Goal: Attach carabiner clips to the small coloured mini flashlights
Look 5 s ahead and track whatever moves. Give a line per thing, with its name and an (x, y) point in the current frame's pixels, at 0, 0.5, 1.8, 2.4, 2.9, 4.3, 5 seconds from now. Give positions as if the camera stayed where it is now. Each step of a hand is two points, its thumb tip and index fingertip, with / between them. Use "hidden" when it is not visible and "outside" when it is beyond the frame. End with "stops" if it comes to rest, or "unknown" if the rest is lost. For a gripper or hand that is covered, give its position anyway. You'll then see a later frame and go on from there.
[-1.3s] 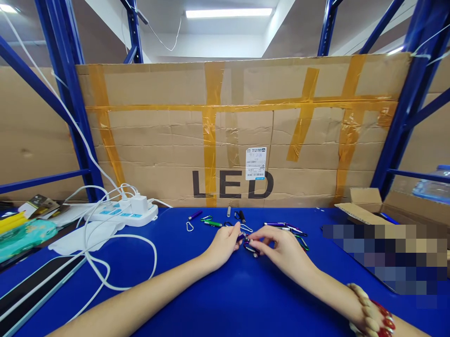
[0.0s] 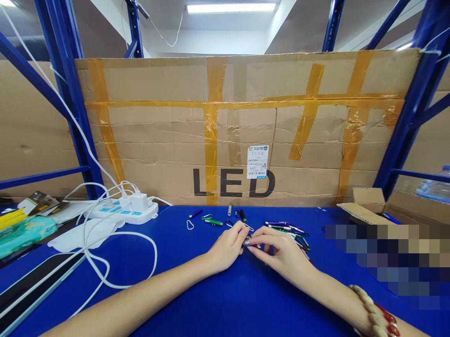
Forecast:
dark blue mini flashlight: (246, 242) (232, 221) (247, 236) (247, 230) (248, 233) stops
silver carabiner clip: hidden hidden (254, 236) (252, 227) stops
left hand: (249, 226)/(245, 239) (238, 218)/(239, 223) (249, 240)/(255, 237) (250, 232)/(255, 232) (252, 237)/(257, 237) stops
right hand: (251, 247)/(245, 247) (253, 254)/(253, 245) (259, 253)/(256, 252) (260, 229)/(255, 229) (260, 233)/(252, 234) (267, 241)/(264, 242) (264, 243)/(262, 244)

